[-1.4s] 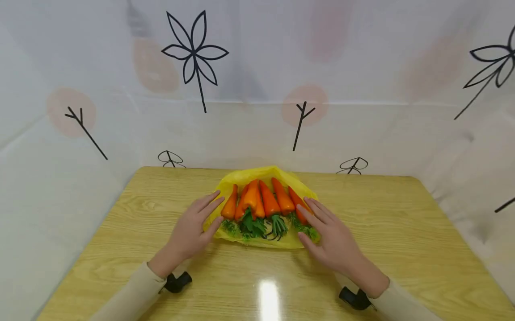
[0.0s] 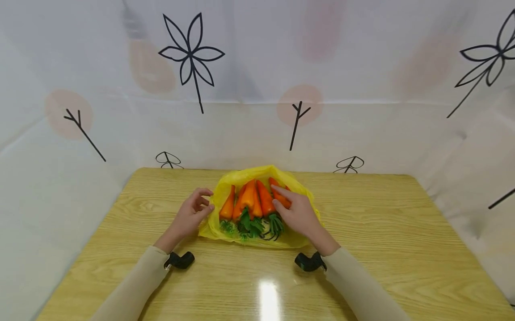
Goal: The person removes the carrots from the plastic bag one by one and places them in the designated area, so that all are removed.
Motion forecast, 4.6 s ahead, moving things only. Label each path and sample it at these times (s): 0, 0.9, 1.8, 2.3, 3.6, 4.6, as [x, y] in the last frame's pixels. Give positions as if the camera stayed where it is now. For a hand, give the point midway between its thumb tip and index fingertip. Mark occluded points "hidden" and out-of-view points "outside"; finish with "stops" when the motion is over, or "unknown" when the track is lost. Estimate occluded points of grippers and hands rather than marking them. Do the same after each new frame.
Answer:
orange carrot with broad green leaves: [247, 197] [247, 197] [247, 196] [247, 197] [253, 199] [273, 211]
right hand: [278, 195] [266, 194] [249, 197] [247, 200] [251, 201] [281, 218]

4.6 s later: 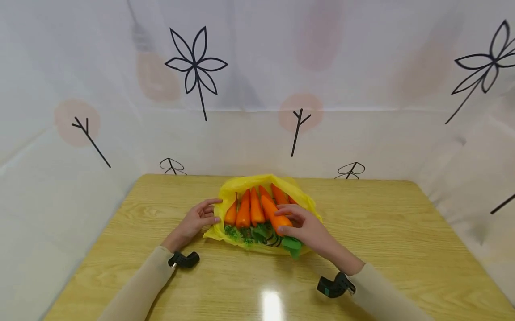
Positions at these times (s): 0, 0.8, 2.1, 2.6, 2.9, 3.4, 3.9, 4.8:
orange carrot with broad green leaves: [275, 216] [308, 222] [332, 209] [327, 204] [325, 200] stops
right hand: [283, 223] [320, 229] [343, 212] [336, 209] [335, 207] [339, 203] [332, 199] [305, 213]

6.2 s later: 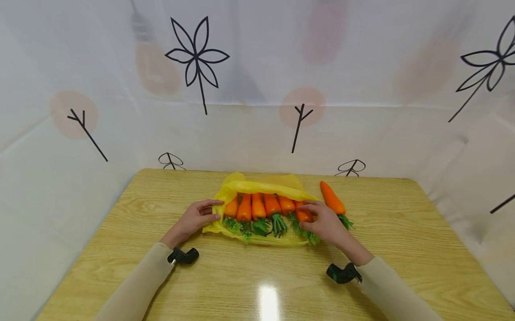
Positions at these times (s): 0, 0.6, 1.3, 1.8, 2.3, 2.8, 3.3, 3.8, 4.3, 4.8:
orange carrot with light green sprigs: [303, 212] [303, 211] [301, 207] [309, 199] [320, 200] [333, 201] [350, 203] [354, 204] [353, 206] [349, 204]
right hand: [307, 217] [306, 216] [311, 210] [322, 204] [335, 208] [348, 210] [363, 209] [367, 209] [367, 209] [361, 209]

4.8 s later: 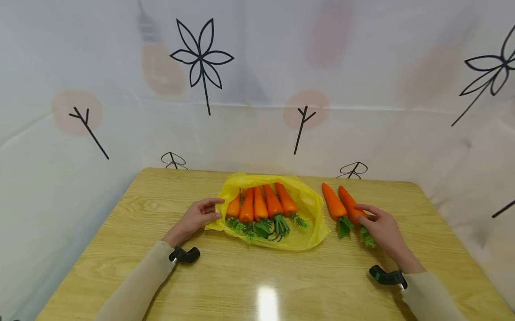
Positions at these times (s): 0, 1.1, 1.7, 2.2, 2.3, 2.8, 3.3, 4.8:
right hand: [363, 211] [359, 208] [362, 206] [356, 203] [353, 203] [332, 207] [313, 208] [292, 216]

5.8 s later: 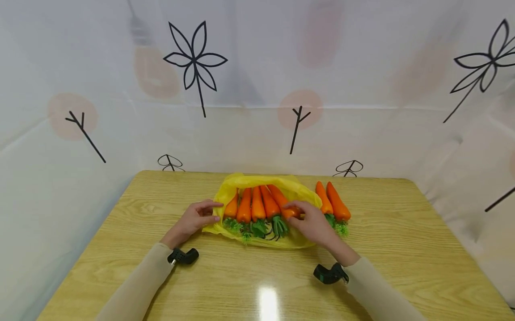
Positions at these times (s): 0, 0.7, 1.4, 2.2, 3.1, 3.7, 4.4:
orange carrot with feathery leaves: [284, 204] [296, 205] [310, 211] [337, 213] [353, 204] stops
right hand: [293, 215] [309, 219] [328, 223] [358, 224] [369, 211] [364, 208] [364, 209]

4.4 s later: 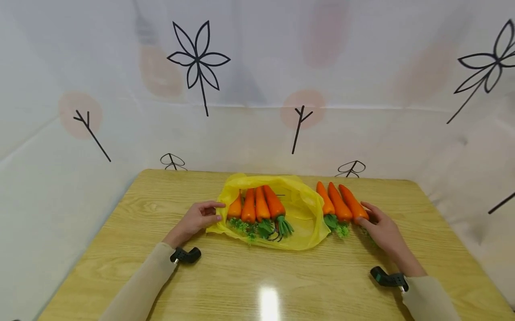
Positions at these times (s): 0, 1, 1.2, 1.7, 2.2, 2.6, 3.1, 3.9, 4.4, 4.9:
right hand: [367, 210] [374, 205] [369, 203] [335, 206] [307, 206] [295, 207] [285, 206] [281, 212] [284, 213] [291, 214]

